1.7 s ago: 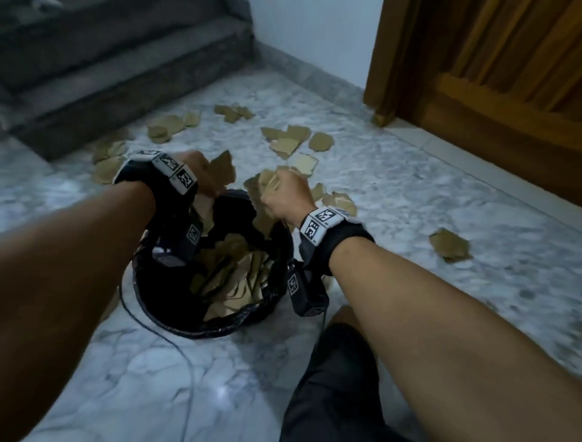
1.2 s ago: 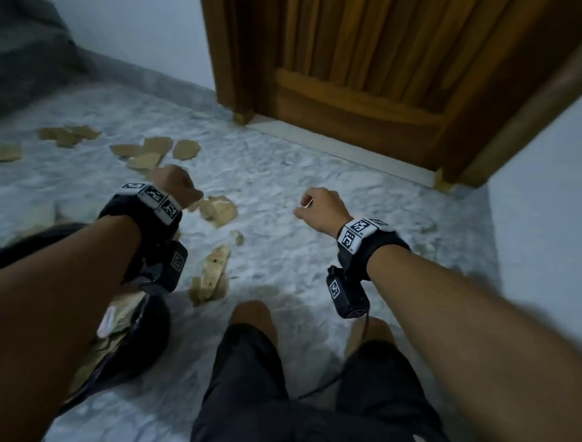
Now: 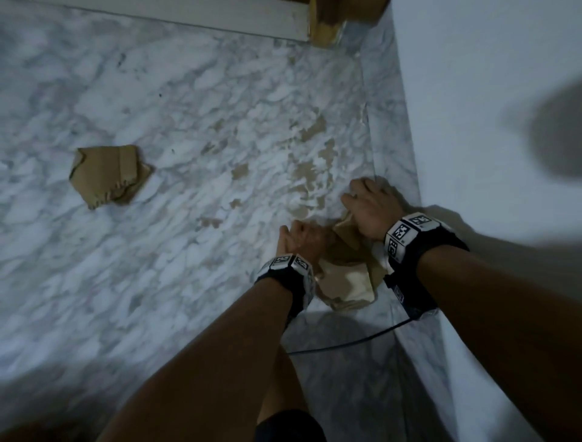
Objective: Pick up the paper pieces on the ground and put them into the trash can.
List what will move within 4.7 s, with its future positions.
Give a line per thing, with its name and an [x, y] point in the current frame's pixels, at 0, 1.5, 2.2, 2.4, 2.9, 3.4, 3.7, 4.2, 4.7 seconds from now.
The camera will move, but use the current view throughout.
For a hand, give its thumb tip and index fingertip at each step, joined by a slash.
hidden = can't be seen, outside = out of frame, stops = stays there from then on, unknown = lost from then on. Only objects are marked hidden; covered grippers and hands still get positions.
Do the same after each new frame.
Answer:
stack of torn cardboard pieces: [344, 281] [40, 205] hidden hidden hidden hidden hidden hidden hidden
handful of tan cardboard pieces: [350, 230] [115, 162] hidden hidden hidden hidden hidden hidden hidden
squarish brown cardboard piece: [111, 175] [111, 175] [111, 175] [111, 175] [112, 189] [113, 202] [115, 196] [159, 221] [290, 218]
pointed printed cardboard strip: [4, 315] [4, 315] [4, 315] [4, 315] [4, 315] [4, 315] [20, 308] [46, 306] [40, 272]
left hand: [320, 269]/[315, 236] outside unknown
right hand: [354, 215]/[346, 202] [121, 171]/[121, 159] unknown

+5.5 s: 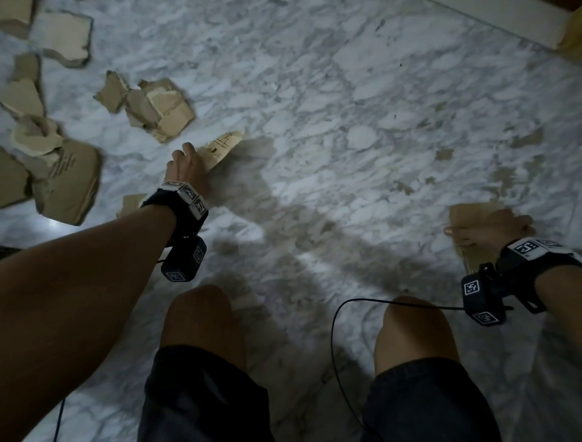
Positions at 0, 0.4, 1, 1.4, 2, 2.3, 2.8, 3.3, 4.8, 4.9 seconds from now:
squarish brown cardboard piece: [475, 217] [473, 215] [445, 201] [370, 159] [240, 138] [181, 81] hidden hidden hidden hidden
pointed printed cardboard strip: [219, 149] [213, 148] [253, 152] [188, 151] [202, 183] [181, 101] outside hidden hidden hidden
small corrugated cardboard piece: [133, 205] [133, 205] [133, 205] [125, 207] [114, 209] hidden hidden hidden hidden hidden
long brown cardboard piece: [473, 252] [469, 254] [433, 243] [367, 208] [273, 192] [237, 167] outside outside hidden hidden
clump of tan cardboard scraps: [160, 109] [160, 109] [160, 109] [160, 109] [160, 109] [160, 109] [160, 109] [160, 109] [175, 133] [178, 138]
large printed brown cardboard piece: [67, 181] [67, 181] [67, 181] [67, 181] [67, 181] [67, 181] [67, 181] [67, 181] [81, 149] [80, 142]
curled pale cardboard piece: [36, 137] [36, 137] [36, 137] [36, 137] [36, 137] [36, 137] [36, 137] [36, 137] [36, 137] [60, 124]
left hand: [199, 180]/[191, 159] [200, 175]/[186, 164] [237, 188]/[227, 167] [172, 191]/[146, 177] [181, 223]/[144, 215] [92, 156]/[71, 140] outside outside [103, 156]/[76, 140] [100, 152]/[82, 146]
right hand: [438, 235]/[503, 213] [440, 232]/[502, 213] [420, 218]/[477, 194] [354, 178]/[394, 148] [243, 163]/[266, 131] [209, 109]/[230, 75] outside outside [153, 119]/[133, 107] [157, 119]/[145, 109]

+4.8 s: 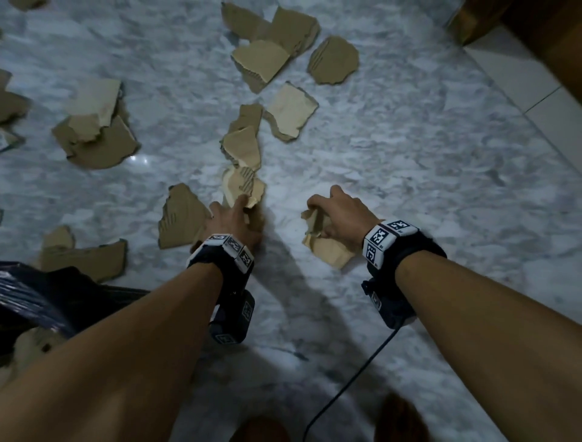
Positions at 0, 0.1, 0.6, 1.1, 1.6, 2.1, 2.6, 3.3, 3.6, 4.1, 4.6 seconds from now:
clump of tan cardboard scraps: [327, 242] [327, 247] [375, 243] [144, 354] outside hidden hidden hidden hidden hidden hidden
large printed brown cardboard piece: [246, 217] [249, 213] [285, 200] outside outside hidden hidden hidden hidden hidden hidden
curled pale cardboard piece: [242, 185] [243, 188] [293, 236] [262, 224] [262, 224] [262, 224] [262, 224] [265, 236] [229, 165] hidden hidden
triangular brown cardboard piece: [182, 217] [182, 217] [182, 217] [182, 217] [182, 217] [182, 217] [174, 206] [232, 212] [204, 170] outside hidden
left hand: [259, 235]/[245, 203] [260, 231]/[247, 214] [268, 240]/[267, 226] outside outside [95, 207]/[82, 189] [219, 209]/[177, 185] [237, 216]/[221, 220] [203, 183]/[194, 189] unknown
right hand: [322, 230]/[310, 206] [326, 232]/[319, 215] [409, 209]/[391, 198] [61, 300]/[29, 257] outside [213, 201]/[224, 181] [267, 222]/[251, 204] [284, 242]/[283, 224] [269, 192]/[263, 178] unknown

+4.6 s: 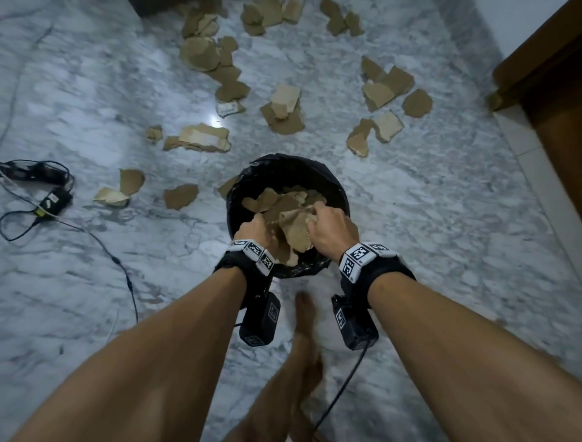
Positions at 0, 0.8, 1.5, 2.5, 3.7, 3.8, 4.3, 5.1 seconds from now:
cream cardboard scrap: [111, 197] [111, 197] [111, 197] [135, 186] [153, 179] [155, 178] hidden hidden
fan-shaped brown cardboard piece: [131, 180] [131, 180] [131, 180] [129, 174] [177, 167] [181, 155] [266, 169] hidden
oval brown cardboard piece: [181, 196] [181, 196] [181, 196] [187, 199] [209, 180] [207, 176] [287, 194] hidden
left hand: [271, 232]/[260, 227] [29, 209]/[34, 204] [86, 191]/[84, 184] [128, 194]/[129, 183] [164, 175]/[171, 164] [169, 160]/[173, 152] [251, 174]/[256, 169] [149, 115]/[152, 107]
right hand: [309, 217]/[313, 211] [87, 195]/[103, 193] [132, 188]/[138, 180] [184, 205]/[189, 197] [198, 180]/[212, 177] [205, 170]/[221, 170] [271, 193]/[290, 200] [198, 136]/[211, 139]

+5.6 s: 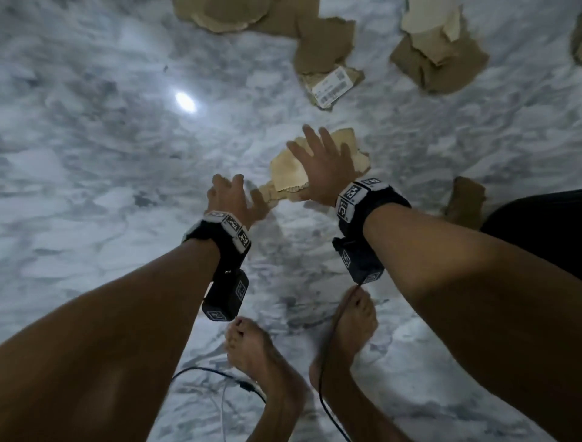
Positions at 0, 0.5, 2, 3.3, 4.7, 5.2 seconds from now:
small crumpled cardboard scrap: [227, 193] [238, 204] [318, 225] outside hidden hidden
wide taped cardboard piece: [314, 164] [322, 205] [434, 227] outside hidden hidden
overlapping brown cardboard strips: [465, 202] [465, 202] [432, 200] outside hidden hidden
stack of rounded cardboard pieces: [223, 13] [223, 13] [223, 13] [223, 13] [223, 13] [232, 3]
cardboard with barcode label: [326, 64] [326, 64] [326, 64] [326, 64] [326, 64] [322, 52]
left hand: [259, 202]/[241, 184] [248, 219]/[243, 200] [322, 224]/[321, 215] outside outside outside
right hand: [298, 198]/[293, 145] [302, 213]/[302, 187] [416, 233]/[444, 227] outside outside [290, 5]/[346, 23]

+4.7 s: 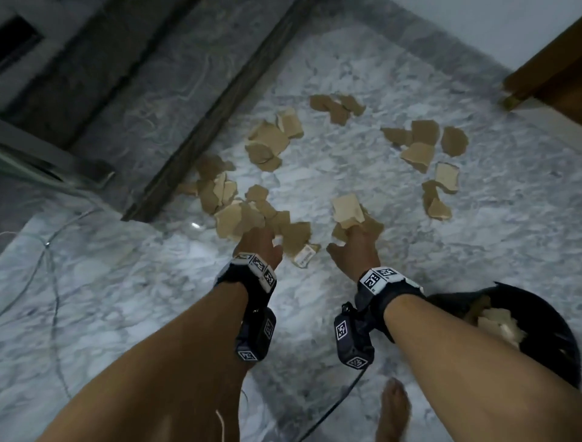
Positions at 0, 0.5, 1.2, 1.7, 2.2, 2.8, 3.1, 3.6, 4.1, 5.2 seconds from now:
stack of rounded cardboard pieces: [238, 220] [244, 219] [256, 230] [235, 206] [235, 215] [271, 219] [354, 234] [514, 337] [471, 325] hidden
cardboard with barcode label: [300, 244] [295, 237] [300, 246] [267, 213] [258, 217] [297, 231] [381, 262] [535, 378] [511, 363] hidden
flat angular brown cardboard piece: [277, 221] [277, 221] [277, 221] [238, 225] [237, 233] [254, 234] stops
cluster of narrow cardboard scraps: [216, 192] [216, 192] [216, 192] [217, 186] [219, 191] [261, 189] hidden hidden hidden hidden
small brown cardboard piece: [257, 193] [257, 193] [257, 193] [257, 193] [249, 198] [294, 210] hidden hidden hidden hidden
left hand: [281, 244]/[271, 237] [244, 230]/[234, 215] [251, 218]/[239, 211] [230, 198]/[223, 187] [230, 208]/[224, 188] [266, 207]/[262, 207] [364, 224]/[365, 210] [569, 355]/[559, 332] [525, 329]/[509, 303] [220, 188]/[215, 180]
right hand: [327, 245]/[342, 238] [277, 239]/[304, 235] [289, 233]/[306, 238] [257, 211]/[269, 196] [250, 210]/[253, 193] [297, 210]/[299, 213] [397, 237]/[399, 246] [570, 368]/[577, 377] [548, 340]/[547, 342] [245, 213]/[254, 205]

